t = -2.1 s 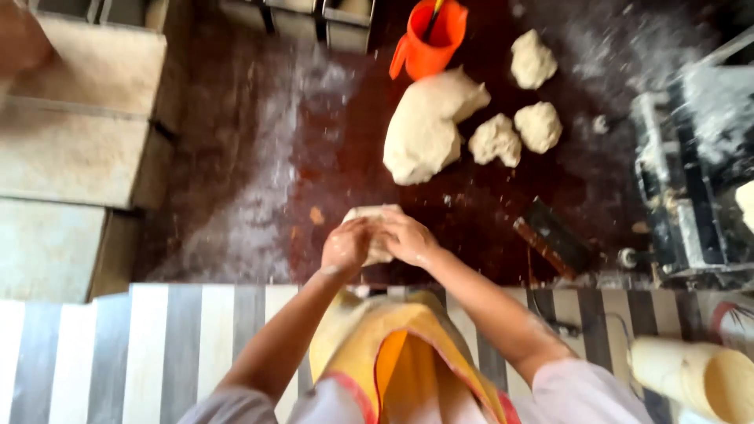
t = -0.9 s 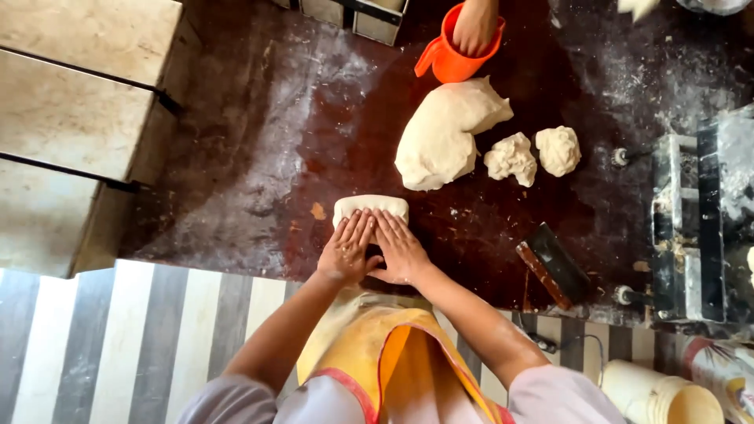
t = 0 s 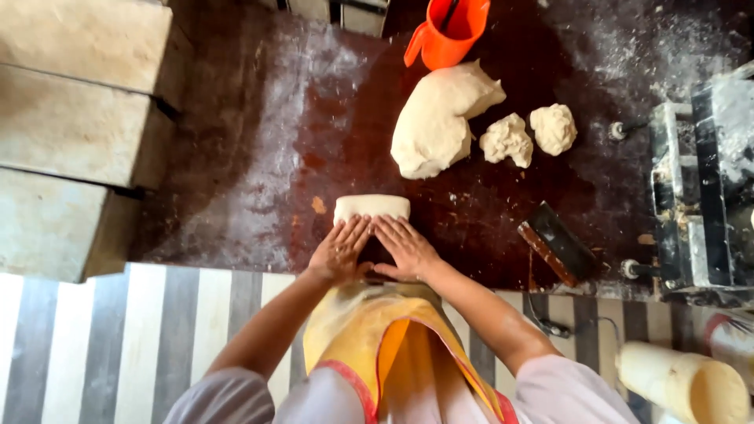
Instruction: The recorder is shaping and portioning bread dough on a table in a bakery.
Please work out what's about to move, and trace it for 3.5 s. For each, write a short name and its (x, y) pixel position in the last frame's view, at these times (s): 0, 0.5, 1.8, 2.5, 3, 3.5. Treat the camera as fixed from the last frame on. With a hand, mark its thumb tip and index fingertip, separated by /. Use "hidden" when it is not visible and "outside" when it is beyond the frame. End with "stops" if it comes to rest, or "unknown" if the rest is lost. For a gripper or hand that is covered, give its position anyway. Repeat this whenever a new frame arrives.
smooth dough piece: (372, 210) (375, 211) (379, 217) (378, 223) (379, 223) (375, 186)
left hand: (372, 271)/(371, 227) (380, 263)/(375, 220) (367, 251)/(375, 231) (368, 269)/(371, 240) (379, 225)/(378, 200) (375, 160)/(369, 141)
right hand: (375, 274)/(375, 228) (374, 256)/(376, 219) (379, 247)/(382, 238) (378, 268)/(378, 243) (385, 231)/(386, 210) (385, 148)/(386, 129)

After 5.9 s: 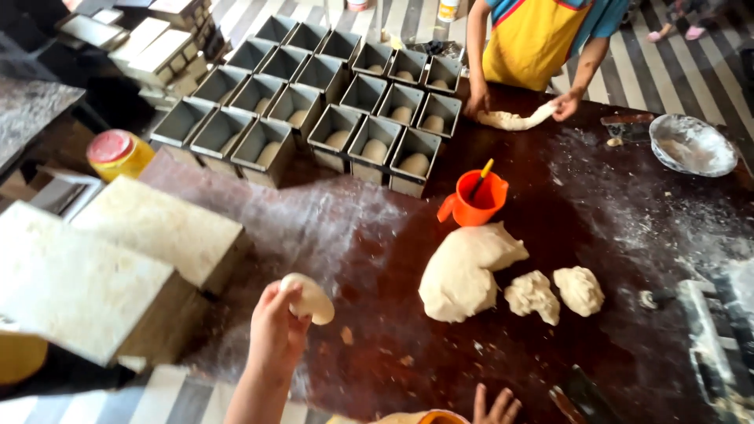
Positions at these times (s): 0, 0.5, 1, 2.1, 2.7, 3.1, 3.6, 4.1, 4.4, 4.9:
smooth dough piece: (307, 298) (346, 78) (366, 103) (366, 103) (366, 103) (366, 103) (366, 103) (366, 103) hidden hidden
smooth dough piece: hidden hidden hidden outside outside outside (526, 396) (422, 346) (365, 343) (367, 335)
left hand: (294, 287)/(291, 285) (336, 60)/(330, 66) (370, 253)/(373, 260) (419, 380)/(415, 378) (384, 414)/(378, 406) (439, 373)/(431, 363) (529, 403)/(518, 382) (400, 347)/(400, 337) (337, 343)/(333, 332) (367, 373)/(362, 333)

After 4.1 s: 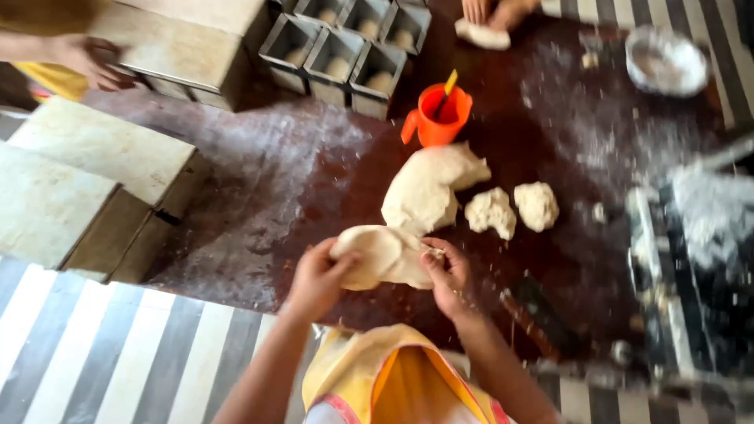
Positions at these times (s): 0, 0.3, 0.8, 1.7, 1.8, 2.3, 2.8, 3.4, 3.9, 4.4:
smooth dough piece: (383, 257) (333, 262) (337, 257) (329, 272) (334, 273) (335, 273) (332, 274) (333, 270) (368, 285) (356, 276)
left hand: (359, 257)/(361, 249) (306, 263)/(302, 255) (338, 291)/(332, 256) (310, 298)/(321, 283) (317, 287)/(319, 280) (339, 260)/(336, 235) (300, 245)/(300, 233) (278, 258)/(280, 240) (364, 272)/(366, 256) (376, 254)/(372, 231)
right hand: (425, 256)/(422, 244) (375, 272)/(387, 250) (330, 301)/(341, 255) (355, 294)/(344, 283) (350, 286)/(340, 277) (345, 257)/(346, 232) (360, 268)/(370, 245) (389, 276)/(394, 253) (370, 277)/(377, 275) (379, 273)/(385, 270)

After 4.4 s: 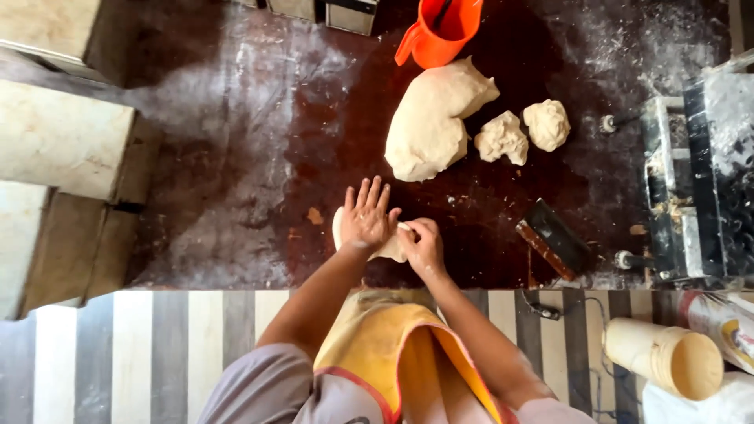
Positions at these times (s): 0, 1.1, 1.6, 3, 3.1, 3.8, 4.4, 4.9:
smooth dough piece: (377, 238) (365, 240) (359, 225) (363, 240) (361, 232) (369, 235) (362, 223) (364, 223)
left hand: (396, 212)/(386, 185) (388, 207)/(376, 191) (382, 277)/(359, 234) (376, 294)/(365, 253) (380, 282)/(367, 237) (377, 229)/(362, 198) (369, 272)/(361, 231) (376, 276)/(366, 233)
right hand: (402, 231)/(407, 225) (331, 240)/(344, 191) (362, 270)/(359, 235) (369, 283)/(368, 251) (366, 278)/(366, 237) (368, 232)/(370, 199) (366, 279)/(371, 229) (363, 277)/(369, 232)

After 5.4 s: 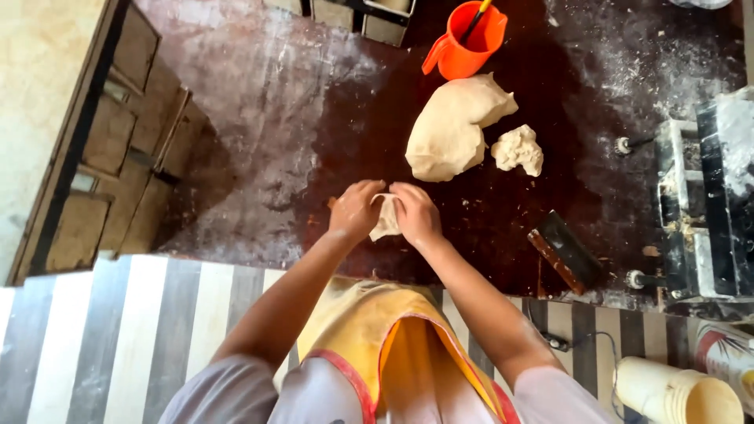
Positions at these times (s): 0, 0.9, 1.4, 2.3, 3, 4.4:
smooth dough piece: (384, 217) (384, 227) (370, 222) (374, 199) (371, 228) (370, 217)
left hand: (380, 199)/(382, 184) (379, 186)/(377, 173) (383, 202)/(378, 177) (374, 168)/(363, 148) (338, 221)/(329, 210) (345, 198)/(340, 190)
right hand: (395, 200)/(393, 187) (389, 192)/(390, 187) (380, 197)/(387, 174) (381, 165)/(385, 145) (402, 218)/(406, 209) (387, 199)/(387, 197)

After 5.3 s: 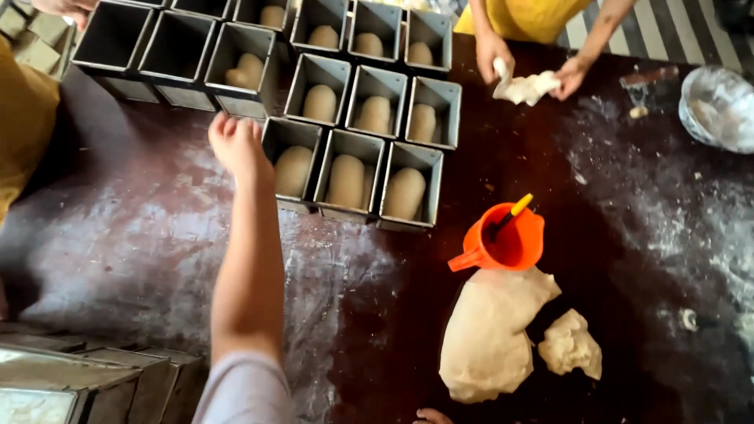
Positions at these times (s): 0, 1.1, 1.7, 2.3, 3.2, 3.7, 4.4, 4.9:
small ragged dough lump: (570, 344) (556, 323) outside outside outside (577, 279) (583, 265) (583, 265)
dough scraper with wooden handle: outside outside outside outside outside outside (542, 409) (528, 338)
left hand: (248, 121)/(227, 112) outside outside outside outside (633, 396)/(629, 367) outside (519, 361)/(525, 344)

